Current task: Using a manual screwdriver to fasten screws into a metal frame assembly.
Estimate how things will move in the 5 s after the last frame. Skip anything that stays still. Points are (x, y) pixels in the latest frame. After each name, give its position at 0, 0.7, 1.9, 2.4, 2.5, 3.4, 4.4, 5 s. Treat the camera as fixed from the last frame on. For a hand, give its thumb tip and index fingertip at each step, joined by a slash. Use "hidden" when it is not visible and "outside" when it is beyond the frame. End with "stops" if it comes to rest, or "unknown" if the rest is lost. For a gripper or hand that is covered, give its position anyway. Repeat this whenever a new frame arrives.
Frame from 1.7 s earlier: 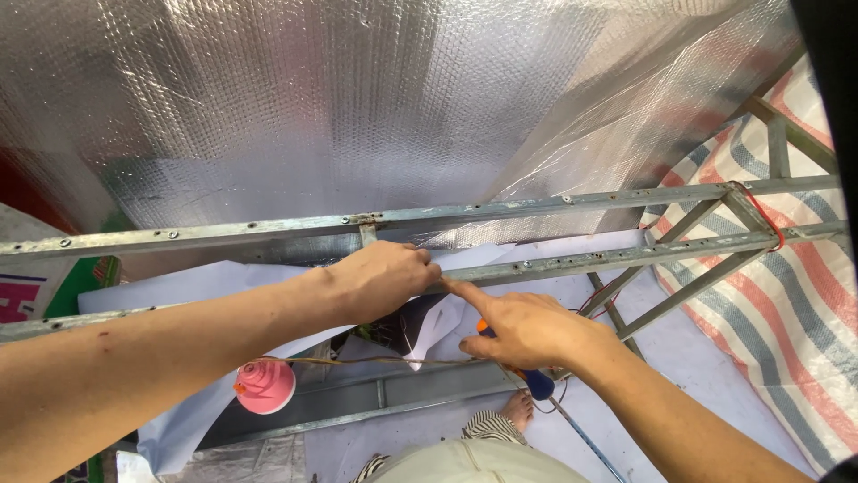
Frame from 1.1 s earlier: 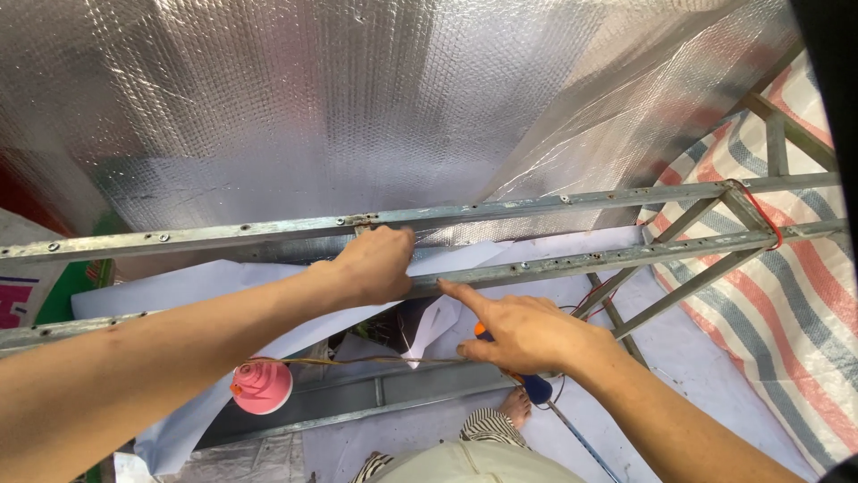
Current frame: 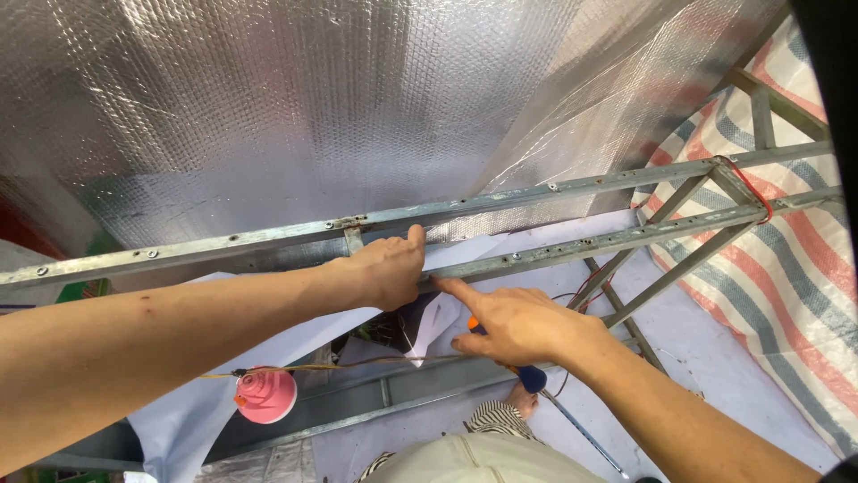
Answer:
blue and orange screwdriver: (532, 380) (534, 381) (532, 379) (528, 380) (528, 381) (523, 358) stops
left hand: (405, 282)/(410, 252) (386, 281)/(393, 289) (394, 280)/(388, 286) (410, 286)/(384, 293) (409, 276)/(384, 285) (396, 278)/(388, 279) (401, 285)/(394, 280) (399, 278)/(387, 283)
right hand: (461, 345)/(444, 292) (462, 345)/(446, 293) (463, 346)/(445, 295) (459, 347)/(439, 295) (459, 348)/(439, 294) (437, 332)/(430, 276) (436, 331)/(434, 279) (438, 331)/(436, 283)

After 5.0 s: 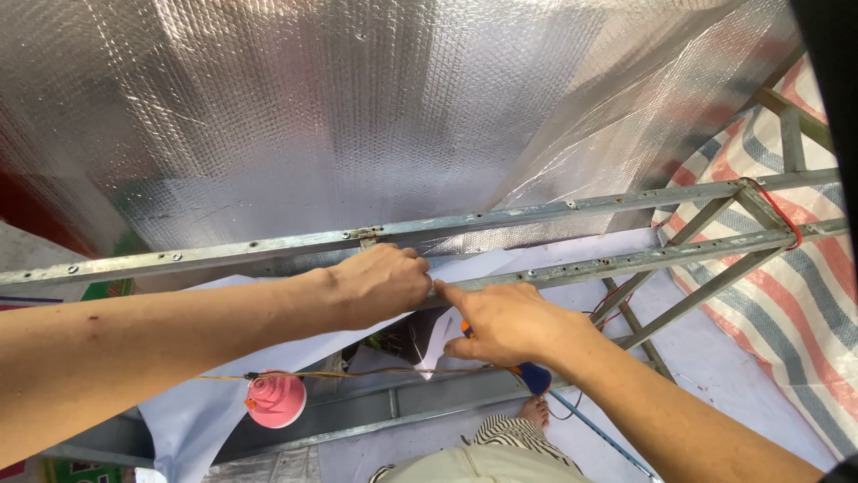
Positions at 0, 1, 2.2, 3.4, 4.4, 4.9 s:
blue and orange screwdriver: (535, 378) (532, 378) (523, 381) (500, 268) (439, 236) (432, 232)
left hand: (411, 292)/(399, 296) (420, 300)/(394, 298) (404, 299)/(388, 306) (371, 306)/(378, 300) (375, 300)/(375, 288) (378, 300)/(375, 297)
right hand: (450, 348)/(448, 298) (448, 346)/(445, 296) (442, 351)/(435, 296) (467, 201)/(458, 160) (443, 176)/(451, 156) (437, 169)/(443, 151)

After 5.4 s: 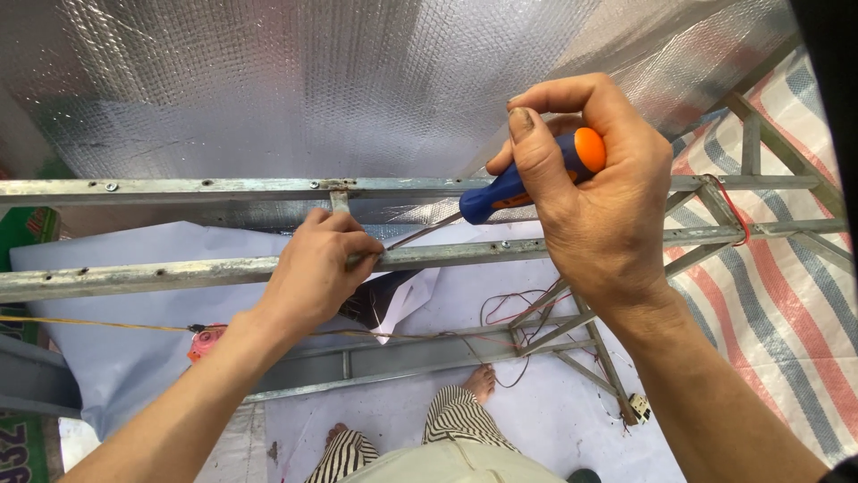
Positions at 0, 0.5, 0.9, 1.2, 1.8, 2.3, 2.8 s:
blue and orange screwdriver: (488, 200) (504, 206) (504, 204) (508, 203) (510, 203) stops
left hand: (370, 259)/(378, 251) (375, 258)/(367, 251) (386, 267)/(386, 253) (380, 261)/(382, 264) (393, 263)/(390, 263) (394, 263)/(392, 263) (396, 259)/(381, 254)
right hand: (510, 127)/(519, 105) (516, 130)/(525, 117) (507, 124)/(514, 119) (506, 125)/(516, 118) (502, 125)/(516, 123) (505, 120)/(519, 121) (498, 118)/(516, 127)

